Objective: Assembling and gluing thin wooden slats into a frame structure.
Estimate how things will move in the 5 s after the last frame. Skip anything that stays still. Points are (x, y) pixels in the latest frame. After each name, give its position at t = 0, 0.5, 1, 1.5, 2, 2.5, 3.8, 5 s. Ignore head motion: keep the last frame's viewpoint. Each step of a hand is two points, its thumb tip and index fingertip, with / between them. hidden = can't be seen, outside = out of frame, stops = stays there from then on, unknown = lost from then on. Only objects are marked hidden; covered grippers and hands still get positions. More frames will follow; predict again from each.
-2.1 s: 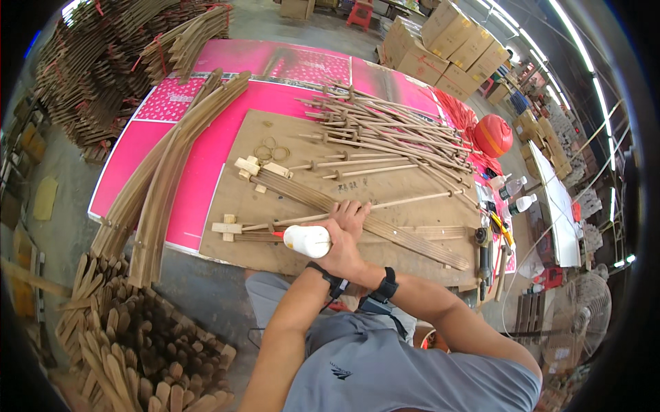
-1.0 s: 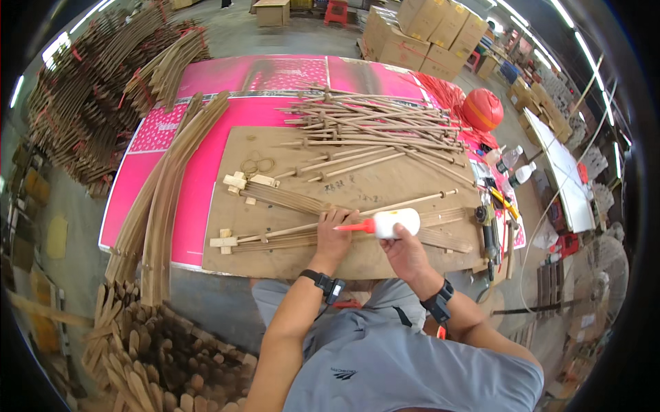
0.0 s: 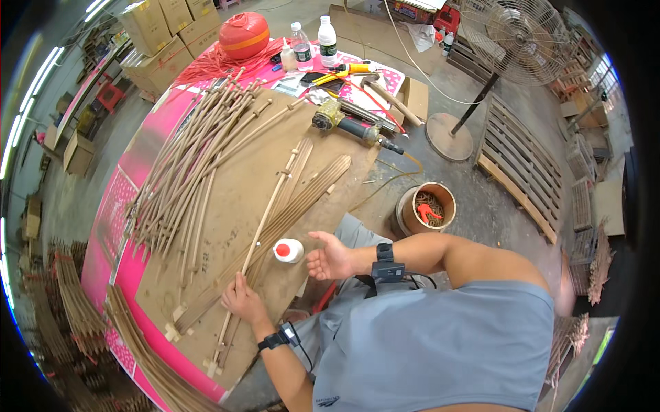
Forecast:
yellow-green pneumatic nail gun: (345, 123) (345, 123) (337, 121) (343, 111) (276, 178) (262, 211) (260, 220) (257, 217)
thin wooden rod with collars: (252, 247) (248, 253) (244, 261) (240, 267) (239, 265) (236, 271) stops
left hand: (243, 279)/(239, 273) (246, 278)/(242, 272) (249, 277)/(244, 271) (252, 273)/(248, 269) stops
right hand: (310, 233)/(310, 259) (334, 193)/(334, 218) (338, 139)/(341, 121) (346, 120)/(346, 103) (289, 190)/(278, 176) (280, 220)/(278, 206) (278, 228)/(278, 214) (274, 229)/(270, 216)

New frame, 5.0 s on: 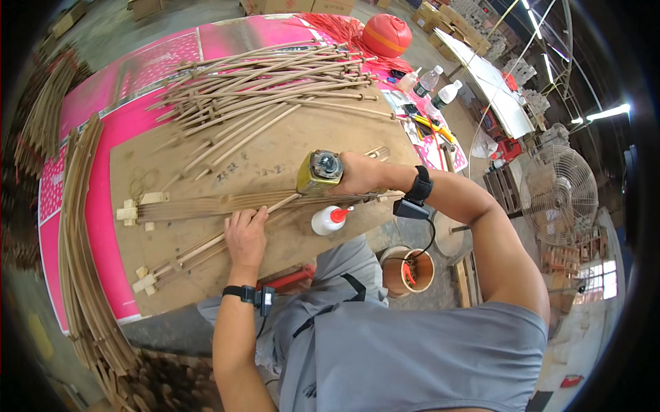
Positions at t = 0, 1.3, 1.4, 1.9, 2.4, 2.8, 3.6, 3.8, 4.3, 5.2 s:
yellow-green pneumatic nail gun: (326, 173) (387, 138) (393, 140) (397, 149) (413, 157) stops
thin wooden rod with collars: (274, 208) (287, 200) (287, 201) (308, 192) stops
left hand: (266, 217)/(265, 209) (259, 215)/(257, 208) (255, 215)/(252, 208) (240, 218)/(224, 199) (235, 219)/(221, 199) (242, 214)/(231, 194) (255, 215)/(241, 194) (259, 220)/(245, 198) (264, 214)/(259, 197) (243, 114)/(240, 106)
right hand: (328, 194)/(327, 181) (395, 155)/(393, 144) (402, 158)/(399, 144) (393, 165)/(399, 145) (373, 240)/(371, 237) (378, 228)/(375, 231) (378, 240)/(379, 236) (376, 236)/(376, 232) (354, 244)/(356, 225) (311, 246)/(316, 217)

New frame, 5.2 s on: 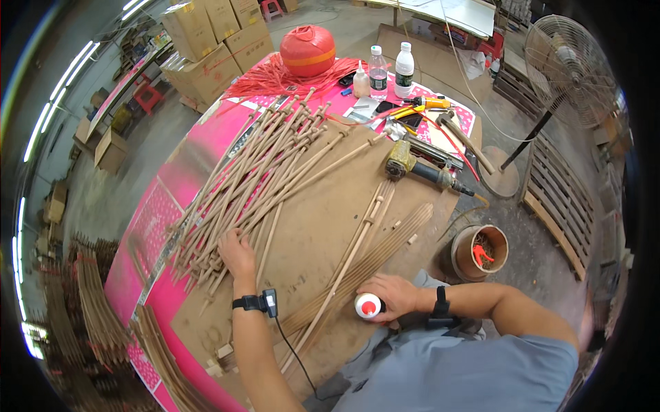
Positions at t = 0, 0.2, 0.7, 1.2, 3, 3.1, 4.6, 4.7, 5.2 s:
white glue bottle with red nozzle: (368, 306) (368, 306) (365, 303) (364, 302) (372, 295) (372, 296) (356, 300) stops
thin wooden rod with collars: hidden hidden (241, 283) (288, 298) (322, 292) (321, 293) (325, 280) stops
left hand: (246, 236)/(238, 231) (242, 235)/(237, 233) (220, 343)/(217, 343) (252, 358)/(246, 356) (316, 300)/(314, 294) (317, 301)/(314, 295) (296, 309)/(294, 304) stops
right hand: (370, 317)/(360, 292) (368, 316)/(360, 292) (365, 313)/(357, 290) (364, 313)/(356, 289) (371, 308)/(364, 284) (371, 309)/(364, 284) (361, 313)/(355, 289) (362, 312)/(355, 286) (386, 290)/(380, 308)

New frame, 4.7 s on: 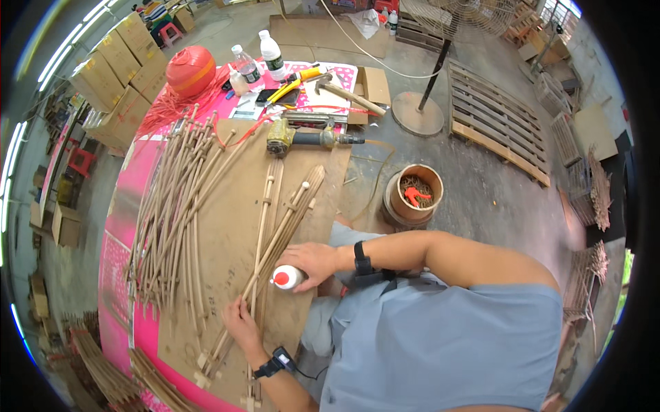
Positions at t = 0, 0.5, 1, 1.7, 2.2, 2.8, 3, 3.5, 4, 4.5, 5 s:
white glue bottle with red nozzle: (287, 277) (286, 277) (286, 277) (340, 181) (329, 196) (322, 196) (323, 195) (322, 194) (322, 194) (302, 238) (278, 263)
right hand: (297, 289)/(280, 267) (309, 261)/(317, 280) (288, 260)/(285, 293) (336, 194)/(340, 169) (324, 216)/(328, 187) (316, 214)/(321, 189) (317, 213)/(321, 188) (316, 211)/(321, 187) (316, 211)/(321, 187) (301, 258)/(298, 229) (282, 280)/(273, 253)

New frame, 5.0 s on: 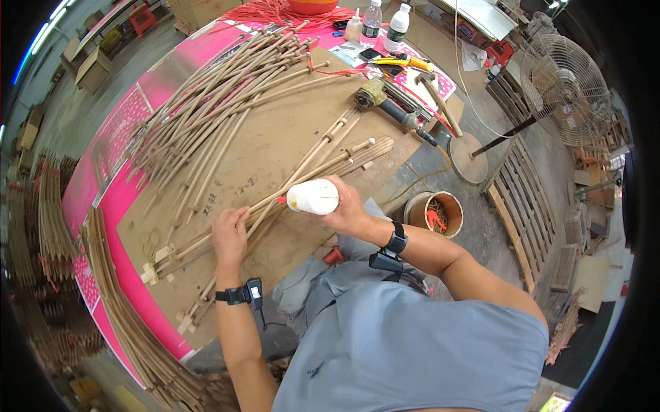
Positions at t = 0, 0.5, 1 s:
white glue bottle with red nozzle: (311, 197) (311, 202) (292, 196)
thin wooden rod with collars: (268, 201) (265, 203) (255, 206)
right hand: (303, 215)/(312, 185) (306, 216)/(312, 188) (287, 217)/(291, 185)

